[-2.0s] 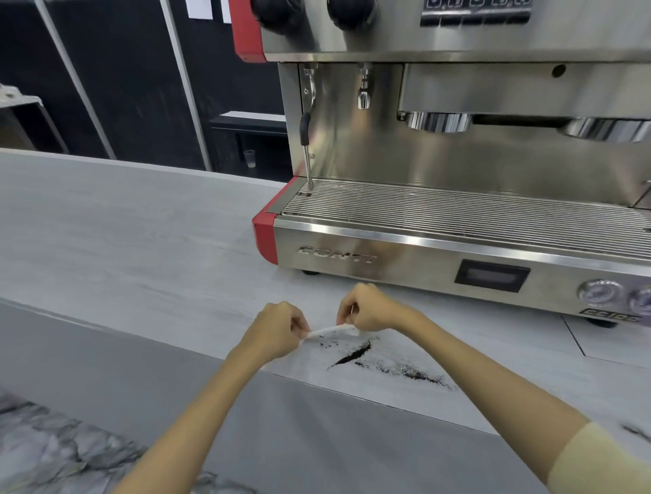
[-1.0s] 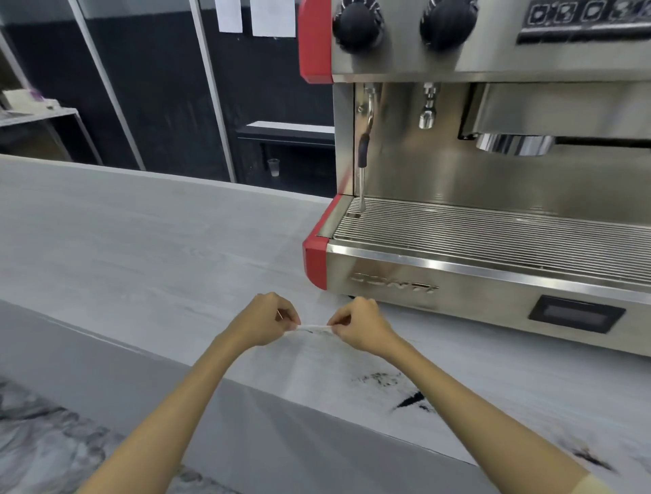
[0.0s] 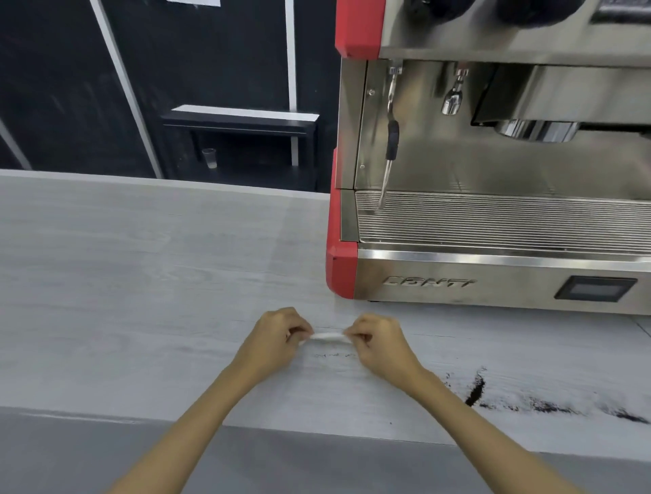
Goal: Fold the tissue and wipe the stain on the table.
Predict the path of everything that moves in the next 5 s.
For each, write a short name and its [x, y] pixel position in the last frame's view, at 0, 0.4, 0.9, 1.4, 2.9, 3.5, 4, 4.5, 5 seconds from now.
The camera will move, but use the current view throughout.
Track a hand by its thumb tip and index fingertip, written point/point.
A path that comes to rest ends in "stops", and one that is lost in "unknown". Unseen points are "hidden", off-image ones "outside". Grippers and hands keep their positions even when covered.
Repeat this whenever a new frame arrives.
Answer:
folded white tissue: [329, 337] [326, 344] [325, 341] [326, 326] [306, 345] [343, 368] [364, 330] [350, 359] [311, 373]
left hand: [301, 331]/[313, 334] [302, 335]/[310, 339] [303, 337]/[310, 328] [300, 317]/[312, 318] [277, 346]/[293, 346] [316, 384]/[332, 380] [331, 328]/[346, 328] [313, 358]/[332, 359] [280, 390]/[296, 384]
right hand: [352, 333]/[342, 332] [346, 339]/[341, 340] [347, 348]/[341, 339] [353, 325]/[345, 324] [340, 331]/[325, 334] [371, 346]/[354, 351] [393, 328]/[376, 325] [384, 357]/[362, 356] [341, 346]/[326, 356]

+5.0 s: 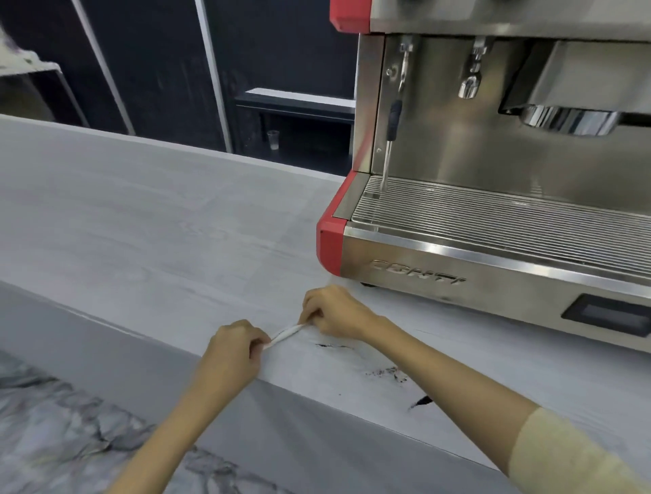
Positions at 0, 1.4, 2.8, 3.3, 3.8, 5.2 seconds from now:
folded white tissue: [285, 334] [359, 365] [412, 382] [452, 396] [506, 412] outside
left hand: [252, 341]/[269, 340] [329, 376]/[343, 378] [397, 403]/[400, 397] [435, 421]/[437, 415] [494, 437]/[489, 430] outside
right hand: [319, 318]/[303, 324] [386, 344]/[371, 352] [430, 351]/[413, 358] [467, 365]/[452, 373] [524, 382]/[504, 389] outside

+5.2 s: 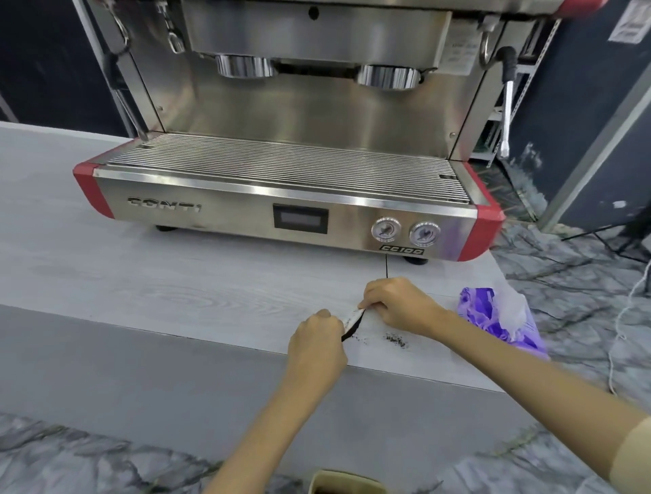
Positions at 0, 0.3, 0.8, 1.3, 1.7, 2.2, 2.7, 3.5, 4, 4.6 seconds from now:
folded white tissue: [352, 320] [370, 327] [379, 336] [380, 345] [375, 354] [381, 386] [380, 426] [388, 417] [381, 400] [204, 289]
left hand: [327, 330]/[335, 329] [343, 331]/[358, 334] [351, 331]/[366, 334] [351, 336]/[365, 342] [345, 345]/[359, 351] [343, 380]/[359, 383] [346, 412]/[361, 416] [382, 427]/[381, 409] [357, 389]/[365, 386] [180, 298]/[189, 294]
right hand: [373, 301]/[362, 307] [398, 311]/[383, 315] [412, 327]/[400, 329] [422, 353]/[411, 356] [419, 356]/[405, 357] [432, 400]/[415, 397] [422, 434]/[407, 432] [415, 420]/[408, 417] [412, 401]/[407, 401] [232, 270]/[226, 275]

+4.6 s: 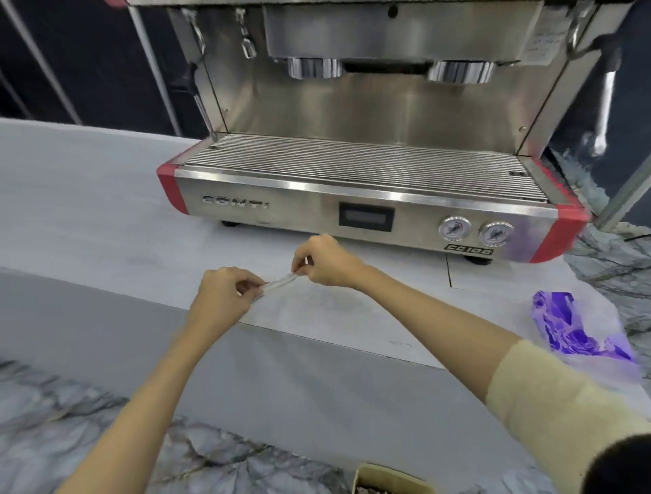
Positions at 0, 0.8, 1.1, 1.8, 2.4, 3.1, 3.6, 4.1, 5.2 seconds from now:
folded white tissue: [278, 283] [209, 283] [214, 281] [256, 283] [317, 302] [363, 312] [370, 319] [419, 340] [447, 395]
left hand: [258, 291]/[266, 288] [189, 288]/[198, 288] [189, 289]/[200, 290] [236, 290]/[243, 290] [297, 308]/[303, 312] [342, 318]/[346, 321] [349, 325]/[356, 328] [386, 347]/[400, 346] [420, 370]/[429, 383]
right hand: [302, 266]/[296, 271] [234, 265]/[227, 272] [238, 262]/[230, 271] [275, 263]/[268, 272] [334, 283]/[326, 290] [383, 289]/[371, 297] [389, 300]/[382, 308] [449, 329]/[438, 337] [493, 406]/[467, 404]

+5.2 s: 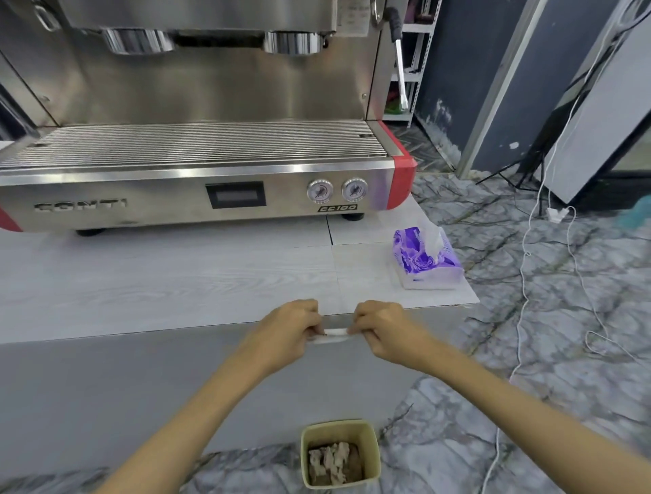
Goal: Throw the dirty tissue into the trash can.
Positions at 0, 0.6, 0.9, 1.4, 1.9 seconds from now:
folded white tissue: [335, 334] [354, 332] [353, 288] [342, 354] [334, 436]
left hand: [308, 321]/[319, 329] [328, 319]/[340, 325] [324, 278]/[336, 280] [308, 355]/[317, 361] [320, 437]/[323, 437]
right hand: [370, 330]/[352, 336] [388, 328]/[369, 331] [383, 277]/[367, 276] [374, 348]/[359, 349] [351, 435]/[346, 431]

